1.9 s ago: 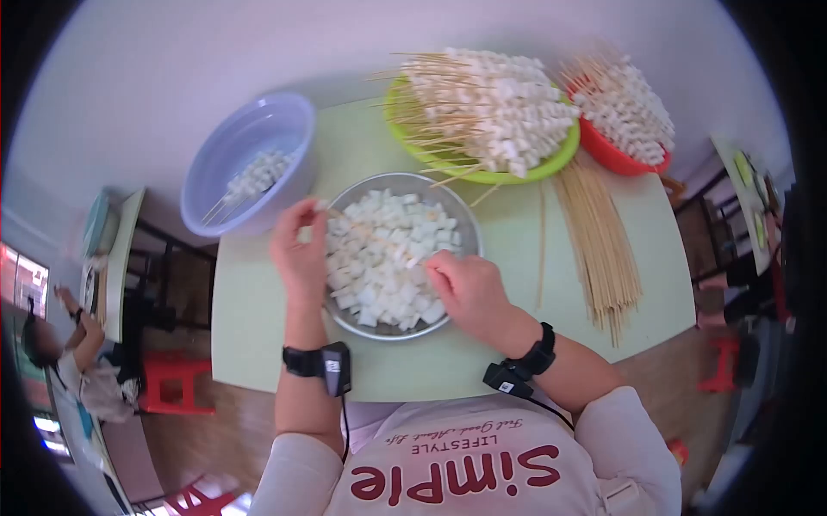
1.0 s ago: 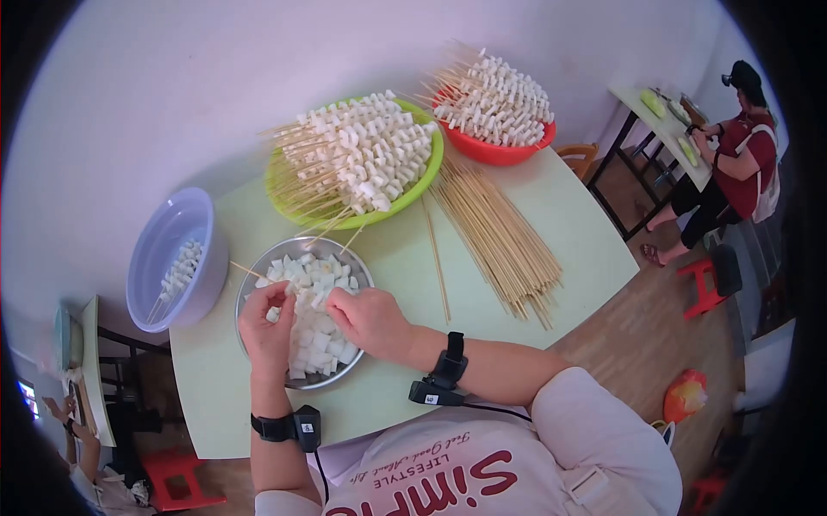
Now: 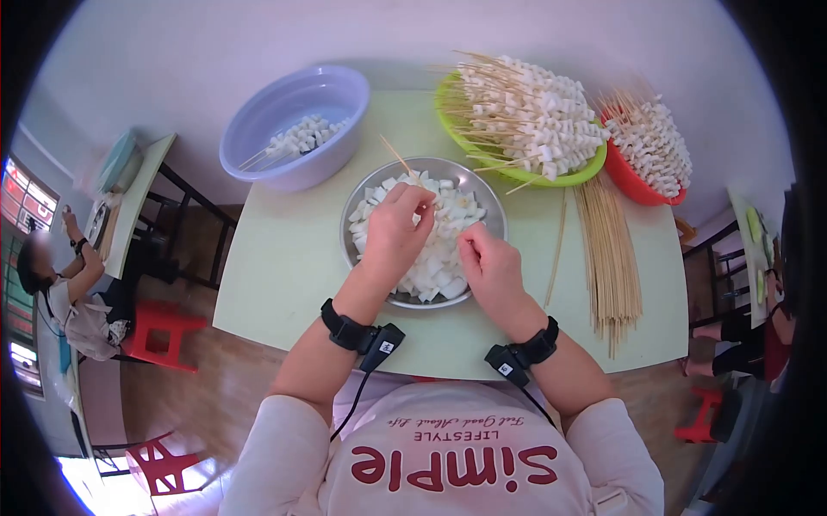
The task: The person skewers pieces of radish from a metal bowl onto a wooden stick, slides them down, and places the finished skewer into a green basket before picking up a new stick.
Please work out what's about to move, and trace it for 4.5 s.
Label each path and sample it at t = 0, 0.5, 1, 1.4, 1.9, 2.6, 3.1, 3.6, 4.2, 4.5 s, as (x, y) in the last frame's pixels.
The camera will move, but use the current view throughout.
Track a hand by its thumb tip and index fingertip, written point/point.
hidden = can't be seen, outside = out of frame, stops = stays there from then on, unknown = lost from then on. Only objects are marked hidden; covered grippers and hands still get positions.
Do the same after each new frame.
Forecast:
wooden skewer with radish pieces: (435, 201) (445, 183) (437, 187) (420, 203) (416, 206) (425, 203) (430, 199) (454, 182) (444, 184) (429, 192)
white radish piece: (437, 203) (451, 192) (445, 196) (433, 213) (431, 215) (434, 211) (446, 199) (458, 187) (450, 195) hidden
white radish piece: hidden hidden hidden (358, 162) (352, 163) (401, 182) (423, 192) (448, 174) (440, 182) (428, 192)
left hand: (429, 209)/(428, 197) (367, 193)/(365, 179) (378, 204)/(378, 188) (355, 167)/(352, 161) (349, 167)/(345, 162) (397, 190)/(393, 183) (420, 200)/(412, 196) (386, 170)/(380, 164) (393, 203)/(392, 195) (389, 196)/(389, 191)
right hand: (460, 243)/(466, 245) (478, 234)/(477, 232) (475, 234)/(475, 234) (466, 242)/(470, 245) (464, 245)/(468, 247) (464, 244)/(467, 245) (469, 239)/(472, 240) (480, 229)/(482, 231) (479, 229)/(481, 232) (473, 236)/(476, 239)

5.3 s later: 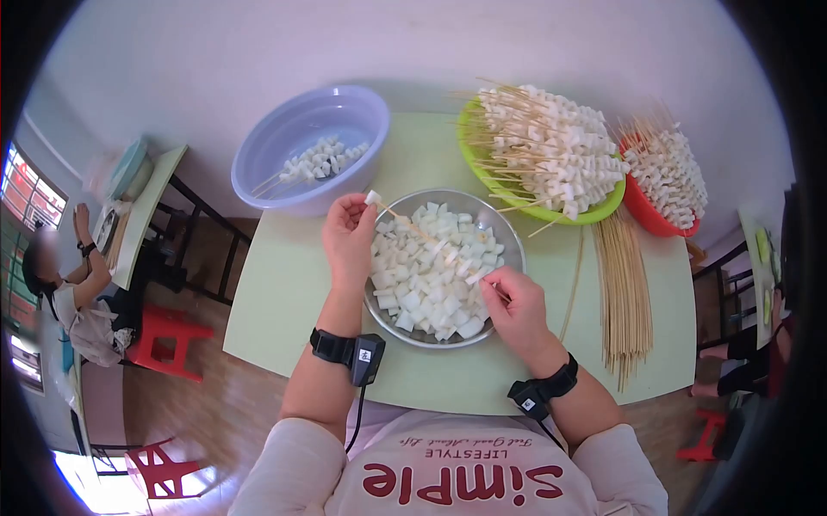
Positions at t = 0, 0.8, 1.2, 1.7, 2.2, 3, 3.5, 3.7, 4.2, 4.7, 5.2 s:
wooden skewer with radish pieces: (437, 246) (450, 239) (457, 239) (471, 229) (484, 208) (431, 248) (434, 249) (435, 249) (438, 243) (438, 241) (450, 229)
white radish piece: (372, 197) (432, 226) (440, 221) (458, 210) (475, 195) (424, 240) (426, 243) (429, 243) hidden hidden hidden
white radish piece: hidden hidden hidden hidden hidden (371, 198) (372, 198) (377, 200) (411, 212) (418, 219) (434, 203)
left hand: (372, 205)/(365, 198) (425, 238)/(423, 228) (431, 232)/(429, 221) (439, 226)/(431, 215) (463, 224)/(459, 215) (366, 207)/(362, 197) (368, 207)/(363, 196) (371, 210)/(365, 199) (406, 227)/(402, 216) (412, 232)/(406, 222) (389, 239)/(383, 226)
right hand: (482, 288)/(487, 289) (483, 285)/(488, 286) (490, 281)/(492, 282) (495, 276)/(501, 279) (508, 265)/(512, 270) (479, 290)/(486, 293) (479, 293)/(485, 294) (483, 290)/(488, 291) (479, 291)/(483, 290) (477, 287)/(482, 290) (482, 281)/(487, 285)

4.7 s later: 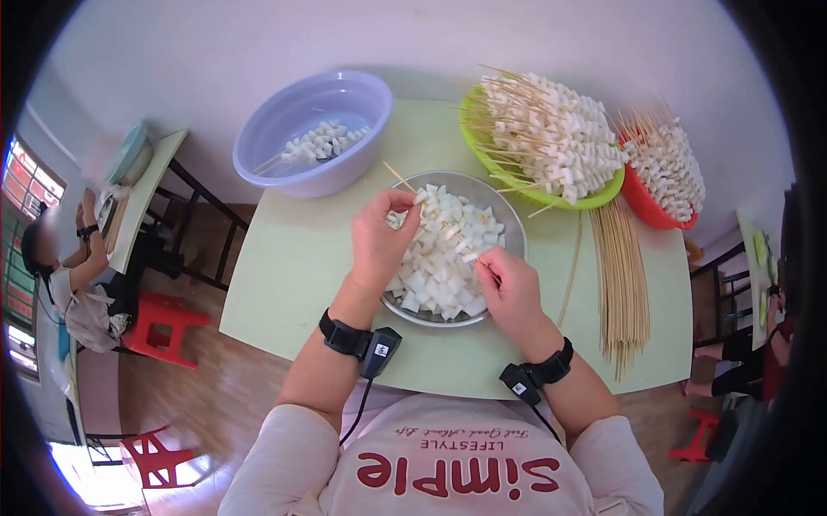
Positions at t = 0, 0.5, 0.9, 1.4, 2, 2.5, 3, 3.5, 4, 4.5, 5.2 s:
wooden skewer with radish pieces: (441, 219) (453, 208) (451, 210) (449, 212) (436, 224) (436, 225) (444, 215) (469, 193) (456, 202) (435, 218) (435, 220)
white radish piece: (421, 197) (437, 182) (435, 185) (432, 190) (418, 205) (418, 207) (427, 194) (453, 170) (439, 181) hidden hidden
white radish piece: hidden hidden (384, 246) (391, 173) (380, 170) (383, 172) (419, 184) (445, 157) (431, 169) (409, 192) (411, 193)
white radish piece: hidden hidden hidden hidden hidden hidden hidden hidden (421, 215) (379, 170) (379, 169)
left hand: (415, 210)/(409, 200) (392, 216)/(387, 204) (390, 250)/(388, 240) (390, 175)/(388, 170) (376, 174)/(373, 169) (380, 176)/(375, 171) (412, 195)/(406, 186) (423, 220)/(417, 208) (427, 226)/(421, 207) (378, 176)/(371, 170) (380, 178)/(372, 172)

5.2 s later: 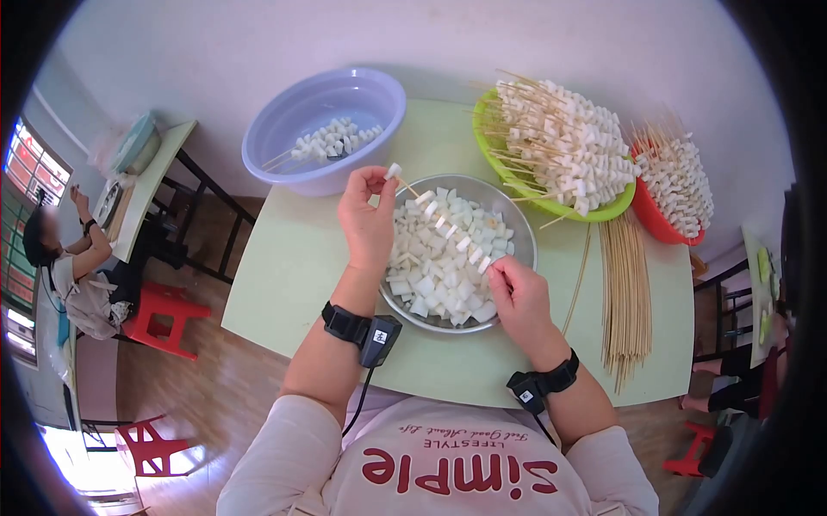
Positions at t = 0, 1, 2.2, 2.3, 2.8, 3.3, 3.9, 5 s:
wooden skewer with radish pieces: (447, 226) (459, 225) (447, 226) (446, 226) (446, 225) (454, 224) (455, 224) (475, 204)
white radish piece: (393, 172) (419, 180) (410, 192) (411, 191) (412, 190) (418, 190) hidden hidden
white radish piece: hidden hidden (390, 174) (391, 173) (391, 174) (405, 179) (405, 178) (434, 145)
left hand: (393, 181)/(386, 174) (415, 191)/(410, 181) (391, 180)/(386, 171) (391, 181)/(387, 172) (390, 181)/(387, 172) (402, 187)/(399, 177) (403, 188)/(397, 175) (441, 236)/(440, 222)
right hand: (490, 273)/(494, 275) (496, 268)/(499, 268) (491, 271)/(495, 271) (492, 270)/(496, 271) (492, 271)/(496, 273) (495, 271)/(498, 271) (495, 268)/(496, 268) (509, 259)/(511, 257)

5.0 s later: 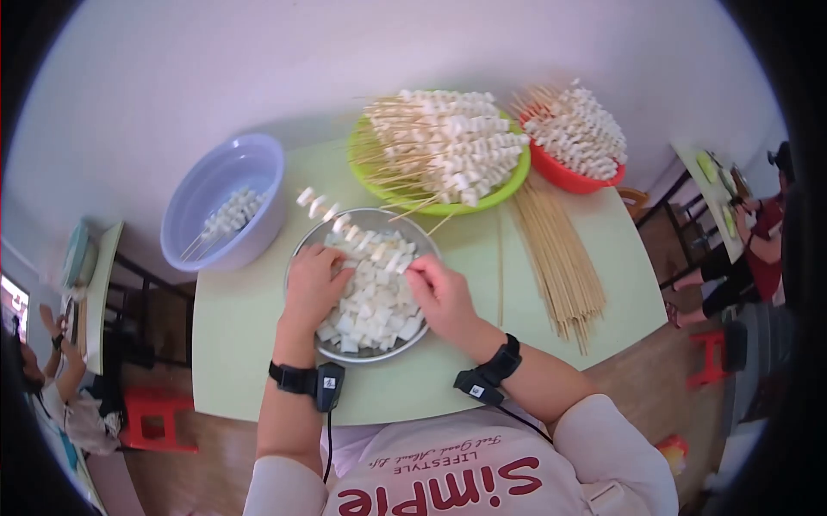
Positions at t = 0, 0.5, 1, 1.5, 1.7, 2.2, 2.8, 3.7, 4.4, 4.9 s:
wooden skewer with radish pieces: (359, 236) (344, 253) (339, 257) (347, 260) (347, 259) (348, 255) (343, 257) (331, 194) (180, 180) (233, 213)
white radish piece: (305, 196) (296, 227) (293, 236) hidden hidden hidden hidden hidden hidden hidden
white radish piece: hidden (289, 230) (286, 230) (295, 236) (295, 234) (287, 231) (286, 230) (290, 111) (188, 140) hidden
left hand: (347, 273)/(341, 260) (289, 239)/(283, 233) (285, 239)/(280, 233) (287, 244)/(281, 236) (288, 245)/(282, 237) (278, 236)/(278, 221) (283, 240)/(283, 218) (281, 241)/(308, 224) (167, 228)/(169, 232) (241, 229)/(237, 219)
right hand: (409, 275)/(411, 272) (401, 285)/(404, 283) (400, 287)/(405, 286) (402, 286)/(405, 286) (402, 288)/(405, 287) (404, 283)/(405, 283) (405, 285)/(405, 285) (353, 256)/(347, 256) (377, 283)/(367, 255) (512, 265)/(518, 253)

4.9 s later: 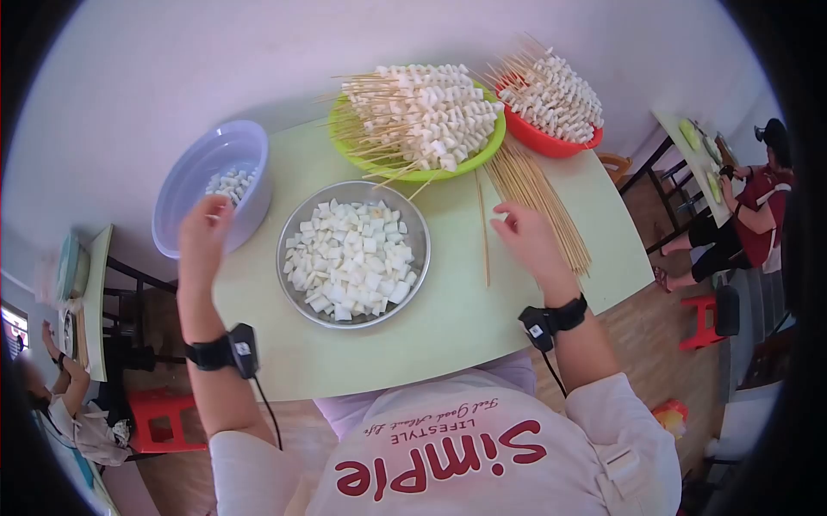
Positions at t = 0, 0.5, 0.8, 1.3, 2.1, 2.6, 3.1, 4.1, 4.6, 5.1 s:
bare wooden skewer: hidden hidden (521, 198) (442, 207) (354, 211) (336, 212) (316, 215) (343, 201) (338, 209) (335, 219)
left hand: (230, 211)/(225, 202) (332, 240)/(330, 236) (336, 233)/(333, 225) (338, 238)/(336, 231) (373, 310)/(392, 286) (332, 249)/(329, 229) (327, 240)/(322, 230) (289, 214)/(297, 212) (291, 214)/(289, 206) (284, 215)/(282, 206)
right hand: (494, 226)/(500, 215) (500, 230)/(505, 226) (525, 204)/(523, 207) (454, 242)/(453, 235) (386, 251)/(386, 248) (393, 218)/(395, 218) (363, 259)/(361, 249) (377, 237)/(378, 234) (379, 246)/(379, 239) (379, 254)/(371, 243)

